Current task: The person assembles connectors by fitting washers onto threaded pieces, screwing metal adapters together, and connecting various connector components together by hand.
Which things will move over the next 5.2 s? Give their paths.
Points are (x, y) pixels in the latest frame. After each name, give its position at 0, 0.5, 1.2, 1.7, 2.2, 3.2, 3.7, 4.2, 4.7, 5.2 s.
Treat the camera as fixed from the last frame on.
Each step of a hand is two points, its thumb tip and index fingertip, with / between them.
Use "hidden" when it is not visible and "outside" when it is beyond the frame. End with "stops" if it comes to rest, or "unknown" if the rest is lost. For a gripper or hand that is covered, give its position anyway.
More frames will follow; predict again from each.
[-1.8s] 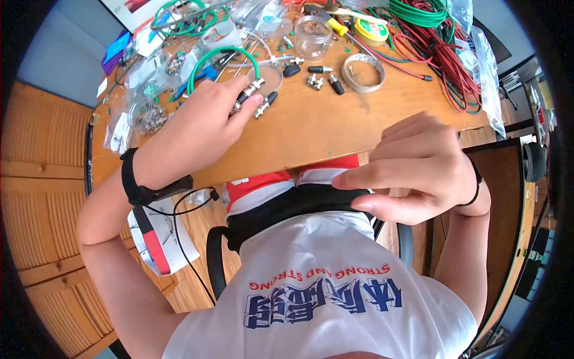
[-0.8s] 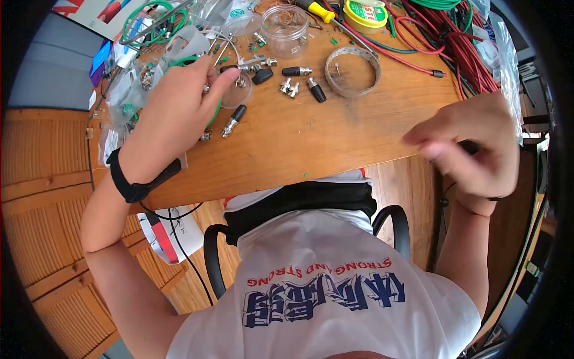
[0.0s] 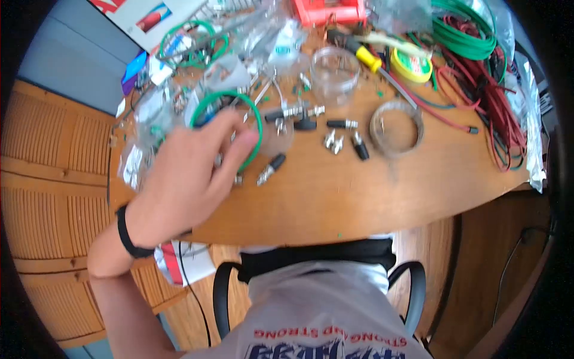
black-booted BNC connector with green tip: hidden (238, 200) (288, 163) (313, 159) (307, 155) (301, 157) stops
left hand: (245, 139)/(238, 140) (259, 190)/(256, 177) (285, 171)/(284, 156) (321, 163)/(325, 125) (309, 168)/(319, 124) (275, 257)/(268, 254) (256, 199)/(255, 191) (281, 146)/(280, 136) (279, 152)/(277, 141) (250, 195)/(247, 184)
right hand: (536, 174)/(527, 163) (543, 187)/(538, 167) (357, 177)/(353, 144) (333, 170)/(344, 156) (331, 159)/(341, 142) (323, 165)/(338, 148) (316, 170)/(340, 158) (319, 171)/(352, 165) (320, 171)/(351, 167) (317, 169)/(345, 157)

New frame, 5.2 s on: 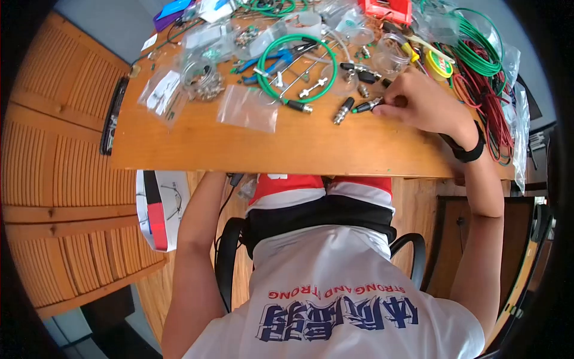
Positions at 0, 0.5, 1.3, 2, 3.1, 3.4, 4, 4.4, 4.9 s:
left hand: (280, 146)/(277, 135) (268, 168)/(263, 157) (272, 181)/(264, 164) (264, 172)/(260, 158) unknown
right hand: (382, 112)/(401, 108) (382, 112)/(396, 103) (375, 108)/(394, 105) (377, 110)/(391, 107) (381, 111)/(402, 113) (382, 113)/(400, 114) (394, 129)/(411, 123) outside (121, 335)/(118, 323)

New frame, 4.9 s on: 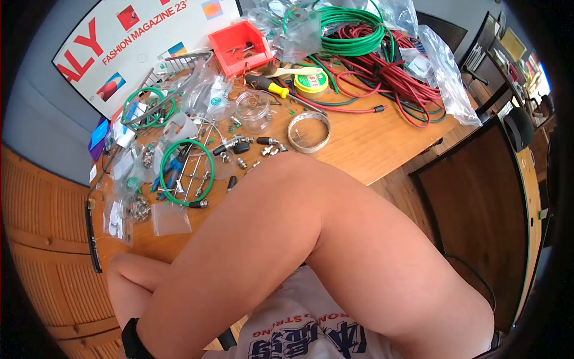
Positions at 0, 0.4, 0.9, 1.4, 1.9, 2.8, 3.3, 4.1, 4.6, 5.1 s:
black-booted BNC connector with green tip: (249, 175) (249, 175) (249, 175) (249, 175) (249, 175) (249, 175) (241, 186) (252, 188) (250, 193) (245, 198)
small silver BNC adapter: (273, 155) (273, 155) (273, 155) (273, 155) (271, 157) (268, 160) (257, 175) (257, 175) (259, 186) (257, 192)
left hand: (278, 254)/(284, 233) (273, 266)/(281, 245) (263, 278)/(272, 256) (260, 286)/(268, 258) (272, 279)/(273, 270) (233, 208)/(226, 215) (235, 208)/(235, 177) (241, 213)/(239, 191) (241, 212)/(240, 192) (246, 218)/(233, 191)
right hand: outside outside outside/(172, 358) outside/(160, 354) (191, 235)/(195, 216) (276, 156)/(269, 148) (265, 170)/(258, 161) (268, 170)/(261, 161) (279, 178)/(266, 169) (269, 187)/(262, 175)

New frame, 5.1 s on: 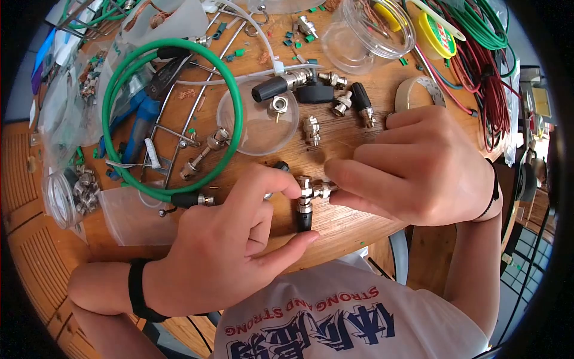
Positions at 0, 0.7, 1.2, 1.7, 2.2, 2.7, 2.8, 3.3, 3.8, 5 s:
black-booted BNC connector with green tip: (305, 204) (291, 221) (315, 234) (288, 250) (302, 258) (306, 247) (307, 235) (297, 256) (297, 246) (275, 228)
small silver BNC adapter: (324, 189) (344, 207) (369, 229) (338, 236) (341, 173) (336, 164) (336, 162) (331, 153) (343, 168) hidden
silver threaded barrel adapter: (312, 131) (312, 131) (312, 131) (312, 131) (312, 131) (312, 131) (318, 139) (322, 147) (325, 159) (333, 193)
round clear plastic lid: (258, 117) (258, 117) (258, 117) (258, 117) (258, 117) (259, 117) (262, 116) (270, 121) stops
left hand: (301, 239)/(288, 194) (292, 230)/(294, 207) (315, 244)/(314, 220) (310, 261)/(300, 226) (317, 269)/(321, 245) (313, 257)/(318, 237) (309, 248)/(318, 227) (296, 268)/(299, 250) (312, 268)/(302, 251) (305, 233)/(300, 191)
right hand: (356, 192)/(355, 171) (359, 193)/(352, 179) (360, 230)/(363, 209) (356, 229)/(361, 219) (357, 186)/(357, 165) (351, 156)/(333, 127) (350, 155)/(329, 127) (356, 151)/(346, 131) (360, 167)/(340, 143) (351, 196)/(346, 175)

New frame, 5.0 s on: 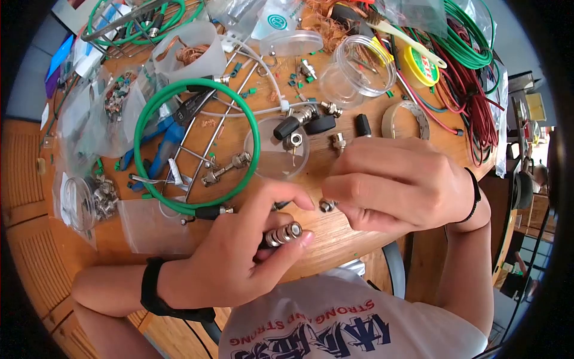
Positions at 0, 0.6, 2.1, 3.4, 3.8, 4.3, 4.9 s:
black-booted BNC connector with green tip: (280, 236) (277, 232) (271, 231) (273, 228) (275, 228) (273, 219) (272, 220)
small silver BNC adapter: hidden hidden hidden (336, 216) (334, 216) (331, 219) (327, 198)
silver threaded barrel adapter: (327, 206) (312, 232) (307, 226) (312, 229) (312, 229) (307, 225) (304, 209)
left hand: (305, 240)/(301, 205) (311, 243)/(303, 205) (300, 238)/(295, 214) (310, 243)/(300, 219) (312, 246)/(299, 223) (301, 225)/(293, 218) (289, 225)/(292, 208)
right hand: (341, 208)/(337, 191) (330, 231)/(321, 213) (330, 225)/(316, 209) (345, 229)/(338, 207) (344, 227)/(339, 209) (341, 226)/(340, 211) (338, 210)/(338, 188)

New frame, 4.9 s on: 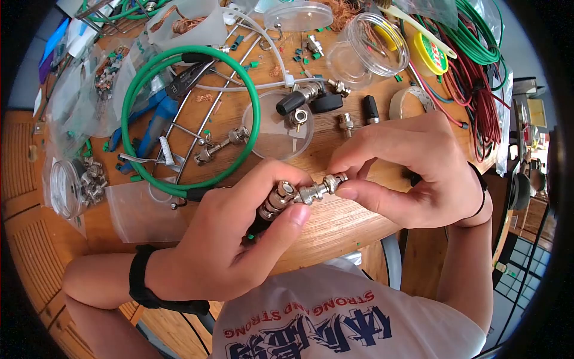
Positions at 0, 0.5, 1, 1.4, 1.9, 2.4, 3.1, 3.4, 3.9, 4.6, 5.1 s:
black-booted BNC connector with green tip: (272, 206) (279, 221) (280, 223) (276, 226) (276, 222) (278, 229) (278, 227) (276, 217) (273, 213) (260, 207) (263, 212)
small silver BNC adapter: (334, 183) (334, 201) (352, 190) (343, 143) (328, 137) (328, 137) (328, 137) (328, 137) (330, 145) (343, 192) (343, 207)
silver threaded barrel adapter: (310, 194) (319, 217) (316, 221) (314, 223) (315, 221) (319, 234) (314, 227) (295, 224) (291, 225) (278, 194) (282, 198)
small silver BNC adapter: (346, 125) (346, 125) (346, 125) (346, 125) (346, 125) (349, 125) (358, 134) (355, 136) (352, 146) (365, 181) (364, 193)
left hand: (290, 212)/(294, 193) (312, 238)/(302, 218) (304, 238)/(296, 225) (307, 239)/(298, 224) (306, 234)/(298, 223) (309, 246)/(296, 231) (301, 238)/(310, 223) (280, 233)/(295, 219) (296, 232)/(293, 220) (283, 210)/(287, 202) (295, 204)/(303, 202)
right hand: (346, 196)/(346, 172) (341, 213)/(337, 189) (354, 195)/(355, 175) (362, 155)/(357, 134) (376, 117)/(375, 107) (364, 138)/(355, 114) (360, 143)/(346, 126) (353, 149)/(340, 126) (350, 158)/(342, 136) (355, 195)/(348, 177) (353, 209)/(344, 192)

